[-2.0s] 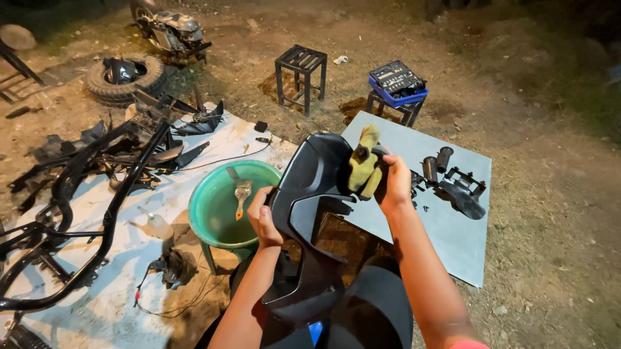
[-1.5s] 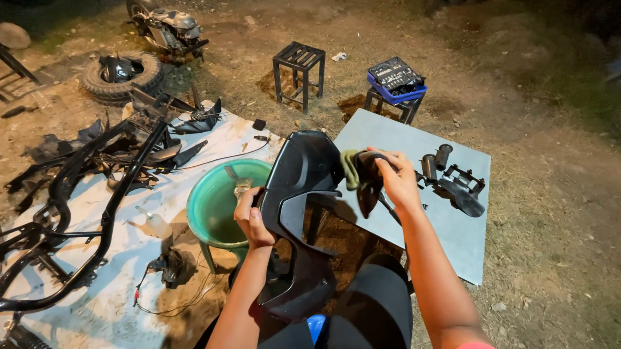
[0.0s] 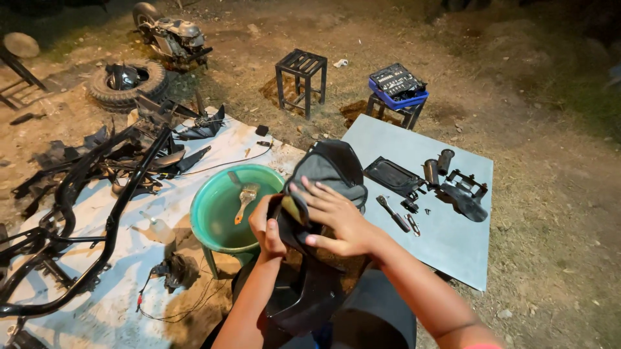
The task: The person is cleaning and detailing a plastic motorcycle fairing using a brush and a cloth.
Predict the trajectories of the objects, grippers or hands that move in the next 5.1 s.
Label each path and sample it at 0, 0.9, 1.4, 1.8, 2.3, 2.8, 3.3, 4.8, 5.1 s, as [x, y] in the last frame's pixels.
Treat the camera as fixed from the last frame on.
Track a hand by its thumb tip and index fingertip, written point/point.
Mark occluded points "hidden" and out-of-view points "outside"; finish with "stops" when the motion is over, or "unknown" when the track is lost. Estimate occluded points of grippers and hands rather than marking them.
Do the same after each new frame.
black plastic motorcycle fairing: [315, 238] [311, 230] [311, 232] [315, 236] [324, 239] [327, 247] [320, 234] [277, 212] [278, 213]
yellow-green and grey cloth: [301, 204] [374, 173] [354, 193] [330, 185] [321, 184] [316, 224] [333, 208] [377, 185] [390, 189]
left hand: [273, 220]/[283, 198] [284, 221]/[287, 198] [277, 210]/[286, 194] [278, 215]/[288, 197] [286, 214]/[296, 194] [289, 216]/[298, 198] [294, 218]/[295, 195] [206, 202]/[239, 173] [208, 193]/[239, 173]
right hand: [308, 239]/[299, 212] [389, 161]/[371, 151] [381, 167]/[360, 148] [337, 172]/[339, 160] [328, 202]/[325, 185] [335, 236]/[322, 226] [340, 232]/[335, 216] [422, 174]/[395, 164] [444, 188]/[419, 169]

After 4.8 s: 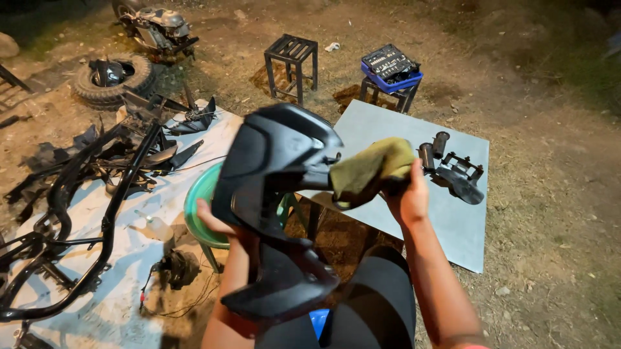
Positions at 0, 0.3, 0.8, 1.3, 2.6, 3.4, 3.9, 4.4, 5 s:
black plastic motorcycle fairing: [272, 204] [273, 205] [292, 209] [296, 209] [333, 178] [348, 154] [338, 147] [319, 132] [331, 144]
yellow-green and grey cloth: [374, 173] [386, 176] [407, 212] [329, 255] [414, 180] [415, 176] [415, 178] [385, 195] [348, 212]
left hand: [199, 196]/[231, 166] [200, 187]/[231, 165] [241, 204]/[259, 195] [240, 223]/[256, 212] [285, 193]/[267, 179] [286, 178]/[289, 181] [264, 176]/[272, 184] [256, 170]/[259, 187] [285, 176]/[274, 195]
right hand: [419, 159]/[390, 150] [441, 172]/[416, 154] [424, 205]/[397, 204] [321, 292]/[303, 248] [394, 194]/[401, 176] [406, 177]/[408, 153] [430, 173]/[425, 157] [370, 201]/[366, 188] [326, 237]/[321, 227]

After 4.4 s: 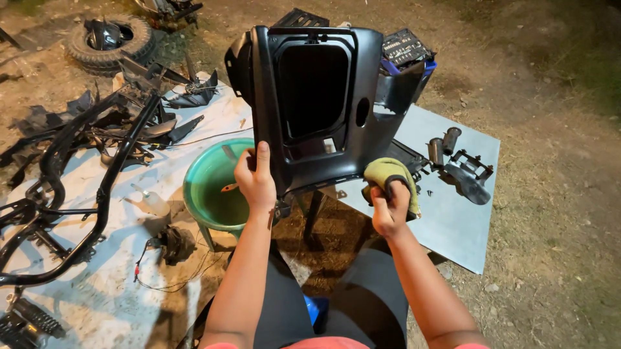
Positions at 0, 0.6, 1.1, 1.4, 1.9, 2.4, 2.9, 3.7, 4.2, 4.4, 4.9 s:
black plastic motorcycle fairing: [330, 111] [342, 125] [350, 133] [334, 134] [331, 128] [345, 127] [402, 68] [408, 84] [412, 89] [414, 91] [419, 93]
yellow-green and grey cloth: [391, 182] [352, 196] [340, 213] [362, 200] [393, 200] [404, 201] [436, 161] [434, 156] [436, 158] [433, 160] [439, 162]
left hand: [262, 145]/[263, 164] [292, 154]/[278, 173] [299, 154]/[281, 171] [295, 153]/[275, 165] [260, 151]/[268, 158] [271, 145]/[280, 158] [336, 90]/[331, 80] [362, 91]/[361, 93] [367, 95]/[367, 97] [370, 94]/[366, 99] [381, 92]/[373, 101]
right hand: [376, 187]/[373, 173] [328, 219]/[324, 209] [312, 242]/[304, 230] [356, 216]/[350, 214] [412, 167]/[408, 158] [403, 158]/[405, 145] [445, 110]/[452, 101] [442, 115]/[448, 118] [443, 120]/[444, 121] [443, 124]/[443, 126] [451, 126]/[450, 132]

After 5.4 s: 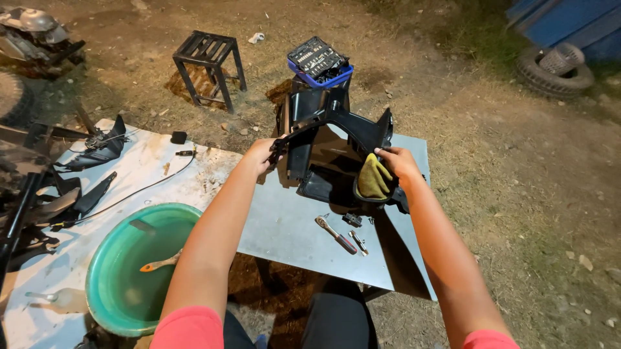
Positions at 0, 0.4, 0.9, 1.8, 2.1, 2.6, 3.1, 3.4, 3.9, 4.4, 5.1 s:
black plastic motorcycle fairing: [332, 121] [327, 122] [328, 124] [327, 98] [252, 65] [131, 136] [151, 156] [160, 147] [154, 152] [102, 166] [164, 152]
yellow-green and grey cloth: [374, 178] [388, 175] [393, 235] [387, 254] [343, 241] [258, 216] [250, 202] [255, 186] [294, 136] [302, 124] [327, 120]
left hand: [285, 135]/[287, 142] [281, 132]/[283, 141] [272, 139]/[278, 140] [282, 139]/[283, 146] [209, 141]/[216, 151] [82, 246]/[121, 250] [113, 252]/[150, 237] [121, 240]/[156, 226] [118, 242]/[149, 236] [81, 260]/[105, 264] [134, 231]/[159, 243]
right hand: [376, 150]/[377, 153] [421, 153]/[415, 143] [381, 197]/[378, 195] [385, 216]/[379, 214] [343, 217]/[345, 197] [252, 261]/[241, 220] [226, 242]/[224, 215] [225, 198]/[231, 176] [264, 154]/[274, 136] [264, 134]/[278, 121] [300, 131]/[317, 116]

